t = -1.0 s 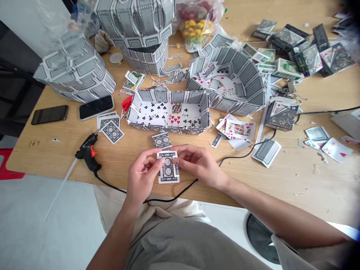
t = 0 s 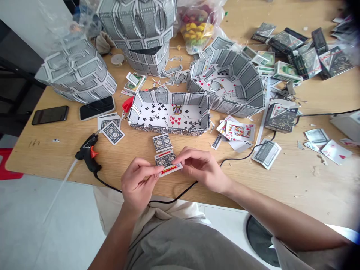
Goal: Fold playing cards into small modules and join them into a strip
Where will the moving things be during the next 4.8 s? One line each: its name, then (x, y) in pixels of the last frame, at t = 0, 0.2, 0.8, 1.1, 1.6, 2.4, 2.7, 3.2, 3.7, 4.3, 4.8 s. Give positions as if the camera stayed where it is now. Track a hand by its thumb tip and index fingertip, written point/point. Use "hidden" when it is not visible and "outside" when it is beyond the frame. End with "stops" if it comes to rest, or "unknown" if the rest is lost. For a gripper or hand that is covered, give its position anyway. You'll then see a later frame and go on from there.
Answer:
folded playing card with dark patterned back: (167, 163) (168, 160) (168, 159) (169, 157) (166, 157) (174, 165) (174, 166) (174, 167) (169, 168) (171, 166) (171, 166)
left hand: (160, 169)/(164, 168) (159, 167)/(165, 168) (165, 175)/(165, 168) (164, 173)/(165, 169) (162, 162)/(152, 158) (169, 168)/(166, 167) (170, 168)/(167, 167) (169, 169)/(166, 168) (157, 167)/(162, 171) (161, 169)/(164, 167) (165, 164)/(155, 157)
right hand: (177, 169)/(173, 164) (176, 172)/(172, 166) (174, 183)/(172, 167) (175, 179)/(173, 168) (172, 182)/(171, 167) (175, 165)/(171, 152) (175, 165)/(171, 154) (175, 165)/(171, 156) (185, 159)/(176, 147) (175, 172)/(179, 164) (174, 161)/(177, 165)

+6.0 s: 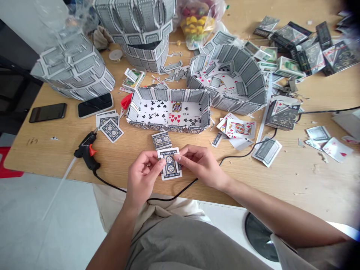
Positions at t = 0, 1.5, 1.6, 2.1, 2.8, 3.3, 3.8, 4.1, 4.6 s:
folded playing card with dark patterned back: (170, 164) (170, 169) (170, 169) (171, 169) (165, 162) (168, 162) (169, 170) (171, 172) (172, 176)
left hand: (164, 159)/(160, 157) (166, 153)/(165, 160) (166, 153)/(164, 160) (165, 153)/(165, 161) (157, 165)/(160, 161) (165, 167)/(156, 162) (163, 166)/(162, 166) (164, 167)/(163, 166) (165, 167)/(168, 162)
right hand: (174, 160)/(176, 162) (172, 164)/(172, 164) (172, 164)/(172, 164) (172, 163)/(173, 165) (176, 165)/(169, 163) (173, 160)/(173, 157) (173, 170)/(173, 162) (172, 168)/(171, 163) (174, 166)/(172, 162)

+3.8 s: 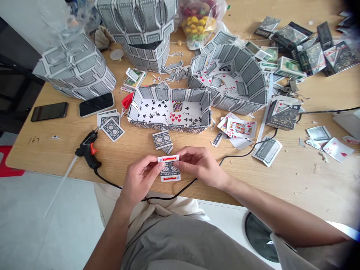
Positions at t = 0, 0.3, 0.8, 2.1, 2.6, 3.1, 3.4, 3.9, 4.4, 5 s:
folded playing card with dark patterned back: (169, 169) (171, 171) (173, 175) (173, 171) (163, 167) (165, 163) (168, 158) (166, 158) (169, 164) (169, 164)
left hand: (163, 165)/(163, 165) (165, 166)/(164, 165) (165, 166)/(168, 161) (170, 165)/(169, 166) (157, 154)/(156, 164) (160, 152)/(158, 153) (157, 154)/(156, 153) (164, 175)/(164, 167) (167, 179)/(167, 171) (167, 177)/(171, 175)
right hand: (173, 169)/(173, 161) (173, 167)/(172, 162) (175, 164)/(173, 161) (172, 165)/(172, 165) (175, 164)/(168, 158) (169, 185)/(164, 172) (172, 178)/(168, 168) (174, 176)/(169, 154) (171, 168)/(168, 153) (172, 168)/(168, 153)

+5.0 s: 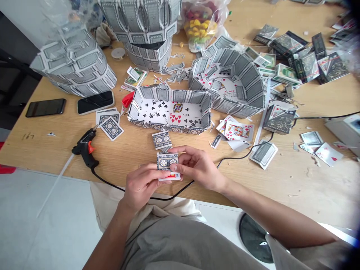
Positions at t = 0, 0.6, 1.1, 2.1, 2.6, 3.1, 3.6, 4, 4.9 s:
folded playing card with dark patterned back: (168, 164) (168, 162) (168, 159) (167, 161) (168, 159) (168, 164) (174, 167) stops
left hand: (166, 177)/(170, 175) (167, 169)/(159, 170) (164, 166)/(155, 164) (167, 165)/(162, 159) (163, 164)/(161, 166) (160, 164)/(162, 155) (183, 176)/(175, 161) (177, 177)/(173, 163) (179, 179)/(170, 153)
right hand: (172, 169)/(167, 153) (171, 169)/(170, 152) (170, 174)/(170, 150) (169, 172)/(171, 152) (169, 171)/(168, 159) (174, 161)/(177, 164) (178, 166)/(182, 166) (181, 164)/(184, 168) (179, 167)/(183, 174)

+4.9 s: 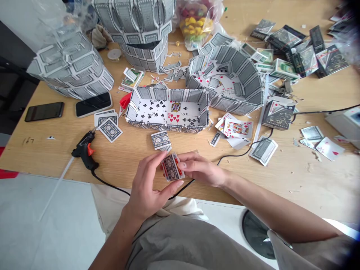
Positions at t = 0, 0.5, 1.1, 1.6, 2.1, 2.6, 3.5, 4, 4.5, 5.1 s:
folded playing card with dark patterned back: (172, 168) (172, 173) (153, 171) (158, 168) (163, 172) (161, 175) (172, 164) (173, 169) (163, 160) (169, 164)
folded playing card with red and blue face: (179, 167) (178, 173) (176, 165) (172, 169) (173, 167) (173, 167) (175, 175) (175, 178) (168, 166) hidden
left hand: (179, 178)/(169, 153) (179, 182)/(170, 158) (162, 183)/(149, 156) (162, 182)/(154, 155) (167, 185)/(164, 159) (164, 187)/(166, 163) (160, 168)/(162, 158) (161, 166)/(163, 165) (154, 167)/(164, 168) (161, 169)/(163, 159)
right hand: (178, 166)/(182, 173) (178, 174)/(182, 182) (178, 171)/(174, 164) (174, 176)/(176, 167) (172, 177)/(177, 167) (173, 176)/(174, 167) (177, 156)/(180, 161) (176, 159)/(173, 160) (176, 162)/(173, 158) (173, 163)/(173, 159)

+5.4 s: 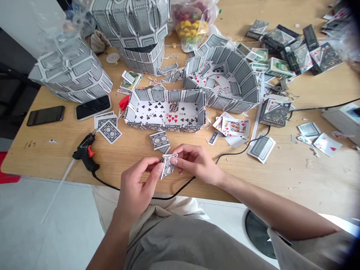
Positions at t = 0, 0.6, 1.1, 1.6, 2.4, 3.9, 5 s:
left hand: (160, 167)/(163, 164) (163, 163)/(162, 158) (161, 168)/(160, 162) (161, 167)/(156, 161) (163, 164)/(162, 173) (162, 166)/(163, 177) (163, 171)/(156, 181)
right hand: (170, 163)/(171, 159) (167, 177)/(162, 160) (167, 183)/(161, 161) (167, 188)/(157, 161) (167, 183)/(158, 160) (167, 185)/(155, 163) (166, 183)/(160, 160)

